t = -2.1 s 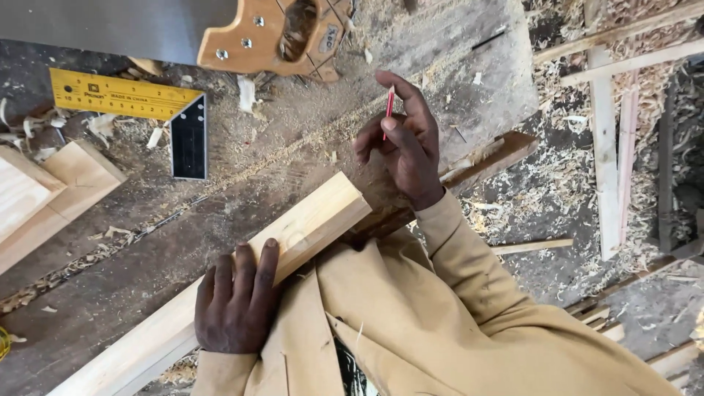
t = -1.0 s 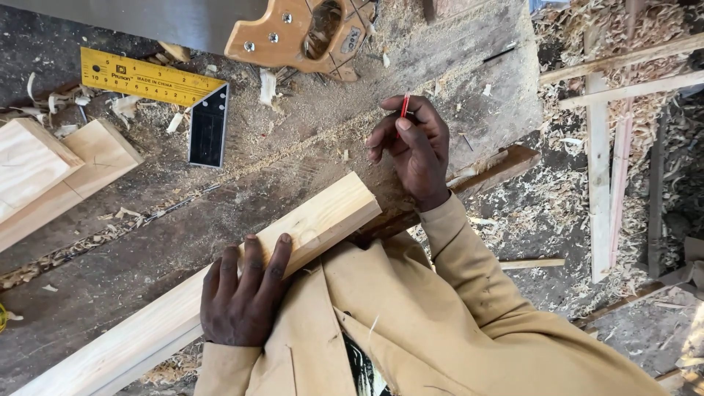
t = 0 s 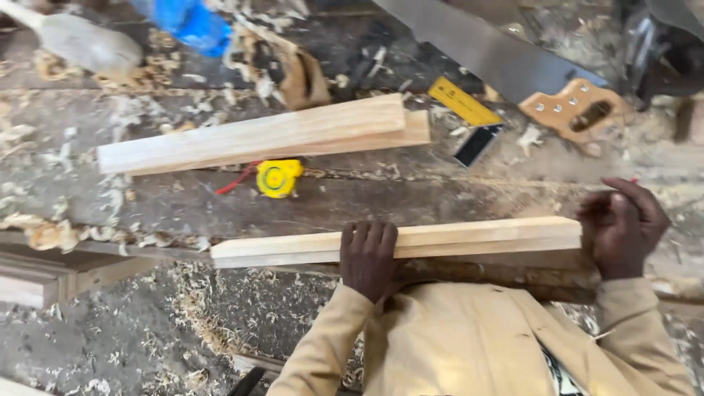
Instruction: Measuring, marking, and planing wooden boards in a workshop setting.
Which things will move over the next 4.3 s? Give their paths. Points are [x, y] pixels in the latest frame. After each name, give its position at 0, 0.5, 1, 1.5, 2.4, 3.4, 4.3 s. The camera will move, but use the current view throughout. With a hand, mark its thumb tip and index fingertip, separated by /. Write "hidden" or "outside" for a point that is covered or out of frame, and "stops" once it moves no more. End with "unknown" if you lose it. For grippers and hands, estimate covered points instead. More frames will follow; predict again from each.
stacked pair of pale wooden boards: [396, 242] [285, 148] [212, 98] [228, 100] stops
short red pencil: [635, 181] hidden hidden hidden [383, 91] hidden [662, 115]
hand saw with light wooden handle: [500, 61] [500, 61] [500, 61] [500, 61] [500, 61] [471, 44] [534, 72]
left hand: [414, 250]/[393, 228] [270, 156]/[264, 141] [238, 121]/[212, 92] [269, 150]/[249, 113] [226, 153]/[190, 117] [309, 70]/[308, 57] unknown
right hand: [614, 195]/[605, 181] [590, 193]/[581, 180] [569, 196]/[567, 186] [409, 149]/[423, 127] [373, 107]/[374, 103] [565, 128]/[603, 110] [634, 102]/[640, 93]

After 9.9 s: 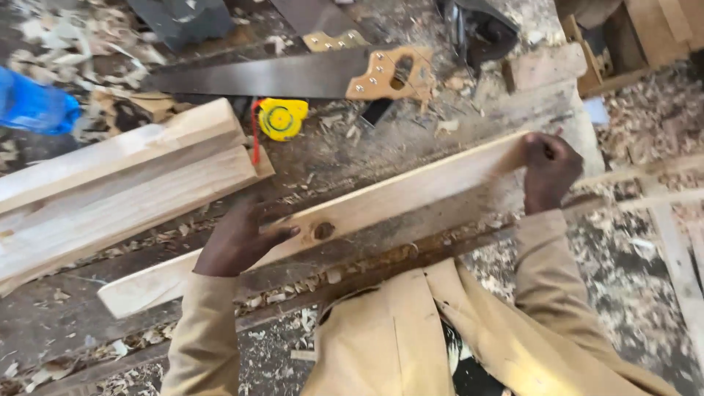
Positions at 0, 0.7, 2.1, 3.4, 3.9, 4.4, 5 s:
short red pencil: [558, 131] [558, 131] [601, 161] [577, 142] [571, 147] [485, 195] [457, 184]
yellow tape measure: [282, 118] [282, 118] [282, 118] [276, 276] [287, 279] stops
long wooden plank with a dark knot: [336, 220] [307, 229] [356, 224] [346, 231] stops
left hand: [298, 233]/[293, 214] [334, 243]/[307, 208] [325, 135]/[306, 98] [300, 243]/[293, 249] [296, 240]/[295, 251] [294, 236]/[292, 243] [287, 235]/[284, 247]
right hand: [532, 135]/[533, 133] [514, 143]/[518, 135] [569, 171]/[557, 160] [550, 145]/[550, 136] [555, 149]/[550, 144] [468, 183]/[465, 174] [448, 186]/[445, 184]

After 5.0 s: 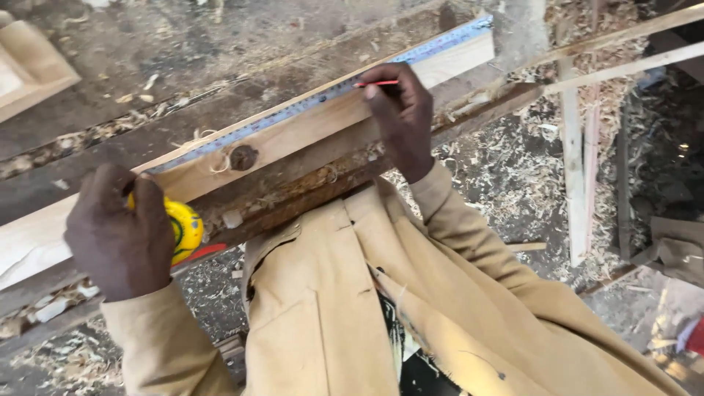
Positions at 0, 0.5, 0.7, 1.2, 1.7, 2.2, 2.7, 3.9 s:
short red pencil: [377, 84] [325, 114] [328, 111] [331, 109] [308, 122] stops
right hand: [367, 87]/[363, 83] [318, 119]/[310, 119] [321, 116]/[314, 117] [323, 115]/[313, 110] [298, 127]/[288, 119] stops

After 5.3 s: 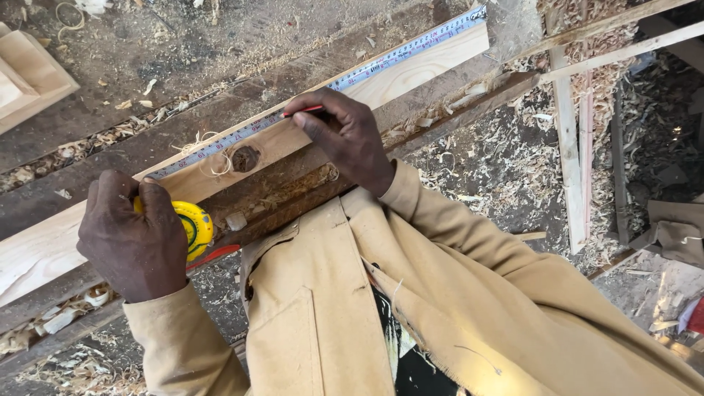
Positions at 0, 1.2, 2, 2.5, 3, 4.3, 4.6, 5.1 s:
short red pencil: [307, 110] [295, 126] outside [256, 53] [272, 164] hidden hidden outside
yellow and black try square: hidden hidden outside outside [267, 124] [257, 143] [263, 141] [54, 109]
yellow tape measure: [185, 229] [179, 226] [156, 265] [55, 225] [49, 141] stops
left hand: [139, 188]/[134, 216] [138, 188]/[136, 206] [216, 217]/[230, 222] [82, 166]/[69, 189] [154, 132]/[160, 108] [262, 195]/[239, 139] [260, 191]/[234, 141] [80, 217]/outside
right hand: [298, 119]/[289, 113] [267, 132]/[261, 131] outside outside [261, 188]/[223, 168] [263, 140]/[250, 109] [311, 198]/[279, 189] [285, 176]/[266, 113]

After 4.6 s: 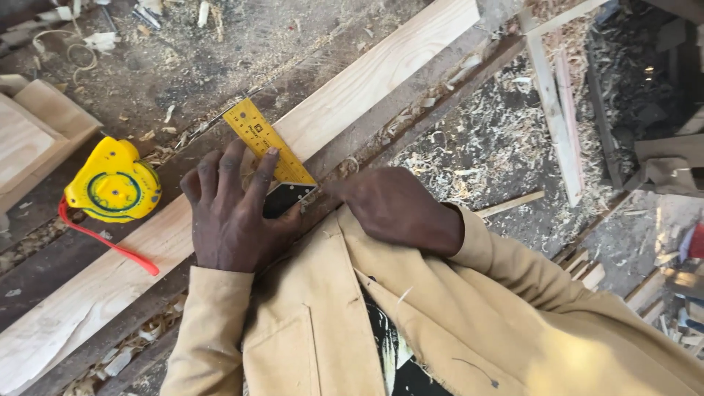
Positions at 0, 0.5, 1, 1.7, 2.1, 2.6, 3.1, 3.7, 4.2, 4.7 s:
yellow and black try square: [273, 152] [69, 157] [143, 128] [143, 128] hidden hidden hidden hidden hidden hidden
long wooden plank with a dark knot: [236, 189] [258, 195] [391, 74] outside outside outside outside outside outside outside
left hand: [300, 196]/[273, 152] [172, 246]/[59, 246] [386, 112]/[371, 68] outside outside outside outside outside outside outside
right hand: [352, 193]/[317, 192] [335, 175]/[299, 119] outside outside outside [658, 16]/outside [674, 9]/outside outside outside outside

